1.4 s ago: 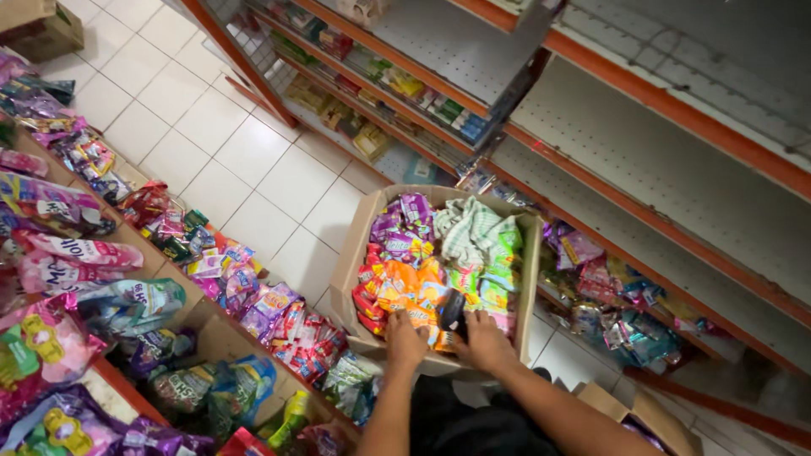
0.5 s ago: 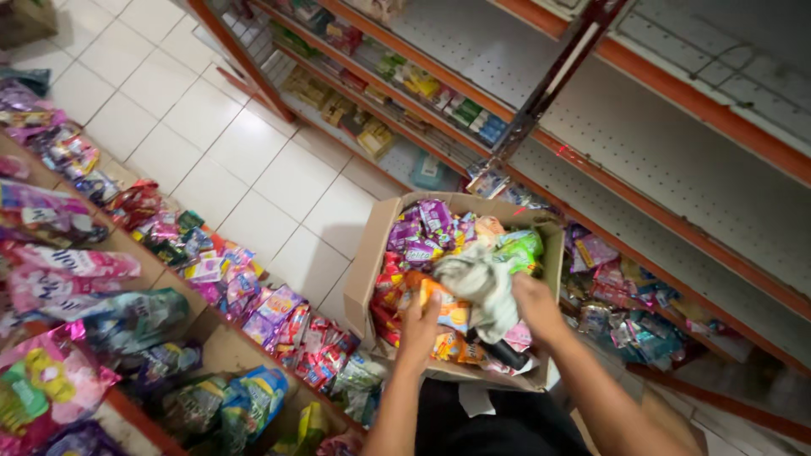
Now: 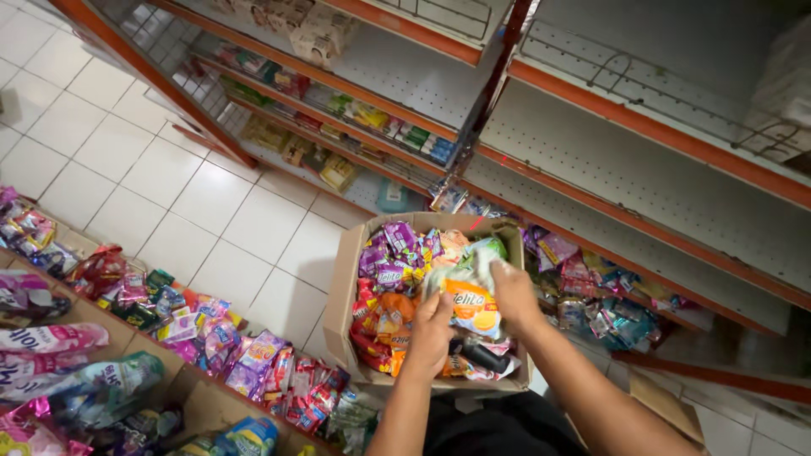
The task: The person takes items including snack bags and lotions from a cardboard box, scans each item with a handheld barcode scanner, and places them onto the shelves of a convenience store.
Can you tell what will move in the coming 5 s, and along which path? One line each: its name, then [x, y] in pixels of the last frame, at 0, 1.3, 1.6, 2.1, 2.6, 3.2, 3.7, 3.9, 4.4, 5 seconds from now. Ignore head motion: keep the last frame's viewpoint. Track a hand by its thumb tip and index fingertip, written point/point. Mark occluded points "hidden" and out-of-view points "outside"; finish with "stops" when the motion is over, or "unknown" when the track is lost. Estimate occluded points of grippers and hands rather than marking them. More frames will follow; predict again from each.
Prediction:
black handheld barcode scanner: [482, 355] [482, 355] [452, 345] [465, 338] [499, 312] [478, 312] [490, 338] [491, 341] [486, 310] [494, 324]
green and white checked cloth: [471, 272] [415, 264] stops
orange sachet packet: [470, 305] [383, 325] [390, 328] [409, 328] [453, 309] [439, 312] [398, 310] [398, 314] [423, 339] [405, 332]
left hand: [449, 291]/[462, 291] [361, 318]/[361, 303] [355, 317]/[374, 303] [378, 295]/[411, 301] [444, 304]/[449, 294] [425, 311]/[433, 291] [389, 304]/[409, 292] [397, 305]/[410, 295] [434, 348]/[444, 317] [406, 337]/[417, 308]
right hand: [486, 264]/[477, 268] [454, 299]/[479, 285] [463, 349]/[478, 315] [472, 360]/[478, 333] [477, 330]/[479, 323] [462, 347]/[466, 324] [492, 376]/[487, 352] [495, 383]/[487, 349] [456, 343]/[461, 325] [482, 366]/[481, 343]

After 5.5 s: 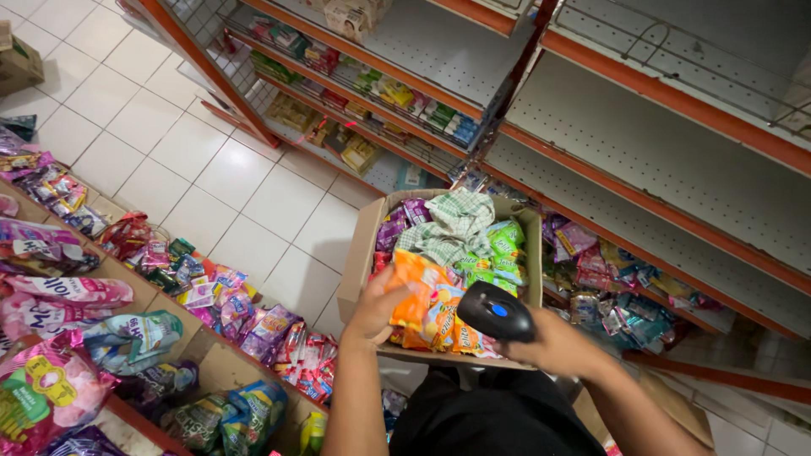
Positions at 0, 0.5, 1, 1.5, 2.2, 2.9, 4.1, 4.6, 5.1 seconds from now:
black handheld barcode scanner: [498, 314] [468, 317] [490, 318] stops
green and white checked cloth: [449, 228] [449, 228] [429, 273] [460, 278] [412, 308] [412, 308] [412, 308] [412, 308] [491, 316]
orange sachet packet: [414, 290] [380, 307] [391, 323] [463, 305] [568, 278] outside hidden hidden hidden
left hand: [410, 286]/[414, 262] [387, 307]/[377, 290] [372, 306]/[384, 288] [414, 273]/[434, 270] [553, 282]/[552, 257] outside [665, 345]/[654, 332] [456, 354]/[427, 332] [472, 315]/[474, 316]
right hand: [499, 349]/[499, 334] [478, 317]/[480, 304] [446, 283]/[442, 271] [443, 311]/[437, 280] [581, 301]/[588, 275] outside outside [476, 350]/[471, 318] [493, 331]/[486, 297]

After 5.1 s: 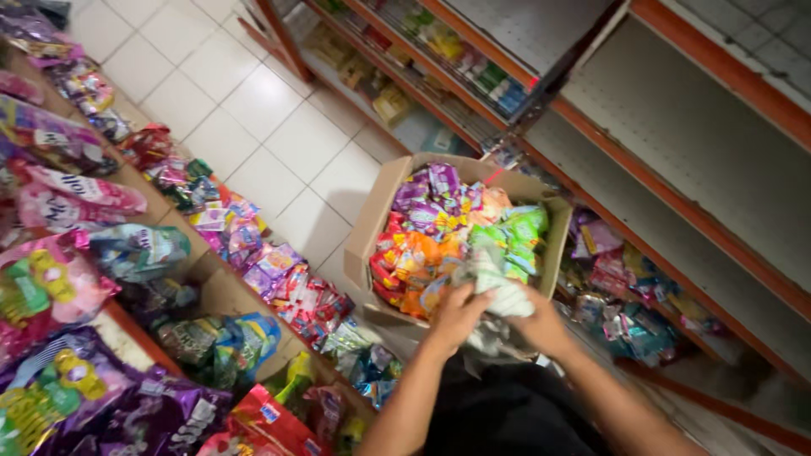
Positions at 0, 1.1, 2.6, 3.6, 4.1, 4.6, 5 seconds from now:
black handheld barcode scanner: [547, 311] [547, 311] [508, 271] [704, 142] [707, 151] stops
green and white checked cloth: [494, 301] [526, 340] [408, 297] [445, 313] [477, 256] [495, 226] [495, 210]
orange sachet packet: hidden hidden hidden hidden hidden [492, 271] [479, 242]
left hand: [483, 294]/[485, 295] [422, 283]/[403, 258] [406, 289]/[409, 276] [448, 314]/[448, 303] [493, 277]/[484, 263] [498, 260]/[488, 239] [497, 246]/[501, 229]
right hand: [501, 314]/[501, 279] [540, 316]/[539, 309] [519, 296]/[530, 277] [710, 171]/[730, 160] [506, 265]/[506, 252] [524, 228]/[511, 233] [524, 223]/[525, 216]

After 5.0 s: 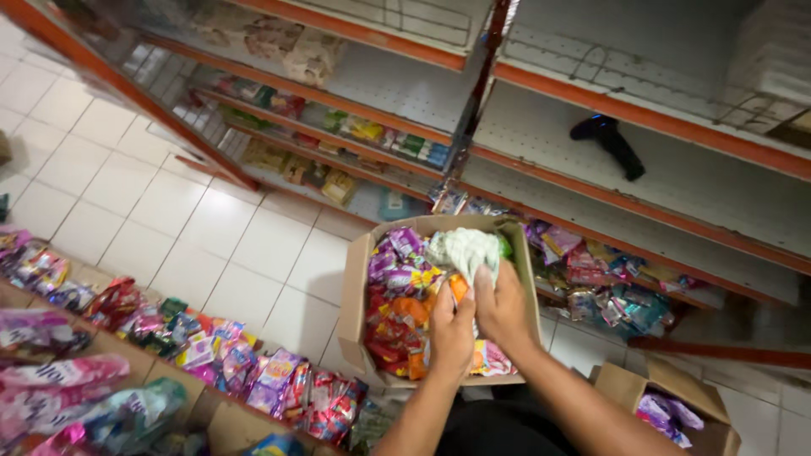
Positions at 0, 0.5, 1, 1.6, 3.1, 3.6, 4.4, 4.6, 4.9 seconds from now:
black handheld barcode scanner: [611, 141] [611, 141] [611, 141] [611, 141] [611, 141] [613, 146] [554, 288] [555, 285] [589, 222]
green and white checked cloth: [465, 252] [437, 260] [481, 365] [536, 290] [548, 362] stops
orange sachet packet: [457, 290] [459, 282] [461, 288] [489, 286] [470, 316] [483, 316] [464, 286] [465, 282] [458, 293]
left hand: [474, 290]/[472, 273] [459, 273]/[446, 267] [436, 272]/[442, 278] [460, 292]/[477, 281] [441, 326]/[454, 301] [461, 317]/[466, 292] [451, 286]/[448, 274] [452, 285]/[448, 273] [458, 292]/[449, 280]
right hand: [489, 262]/[489, 254] [485, 269]/[457, 280] [471, 313]/[472, 321] [542, 267]/[518, 265] [531, 277]/[522, 268] [621, 177]/[637, 166] [598, 324]/[596, 299] [602, 324]/[598, 300] [621, 258]/[633, 250]

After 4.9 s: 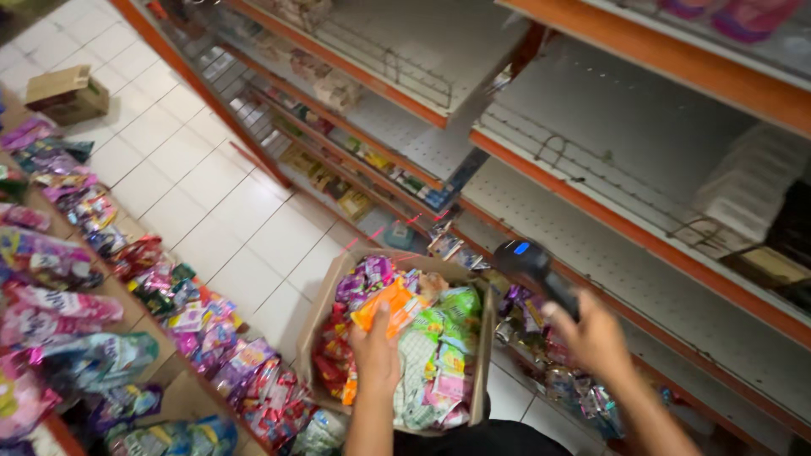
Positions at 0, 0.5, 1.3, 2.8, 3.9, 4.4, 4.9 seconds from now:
black handheld barcode scanner: [535, 272] [602, 215] [620, 238] stops
orange sachet packet: [388, 310] [398, 343] [496, 350] outside outside outside hidden
left hand: [385, 309]/[384, 296] [365, 324]/[390, 328] [484, 320]/[505, 349] outside outside outside outside
right hand: [548, 311]/[565, 307] [605, 241]/[625, 240] [513, 362]/[515, 342] outside outside outside outside

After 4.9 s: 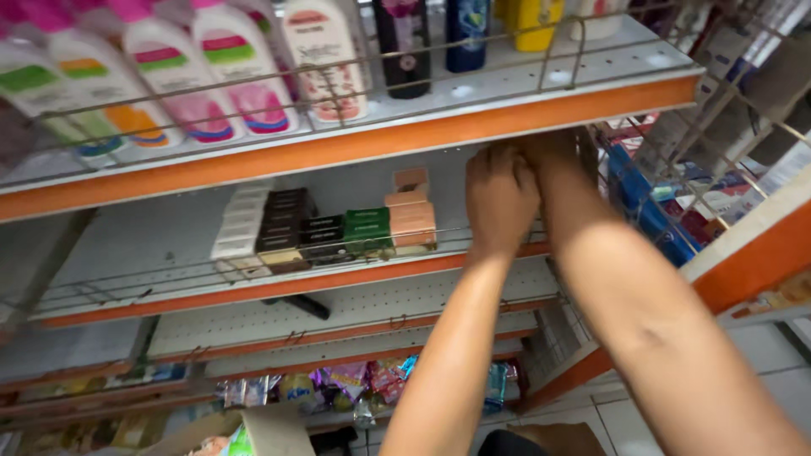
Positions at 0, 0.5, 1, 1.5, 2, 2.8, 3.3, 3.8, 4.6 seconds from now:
small peach carton: [411, 180] [402, 201] [360, 225] hidden hidden hidden hidden hidden hidden
left hand: [517, 164]/[510, 150] [432, 354]/[425, 340] outside/[352, 446] outside outside outside outside outside outside
right hand: [496, 138]/[507, 112] [415, 196]/[416, 187] [388, 209]/[384, 199] [383, 208]/[400, 203] [339, 235]/[343, 224] outside outside outside outside

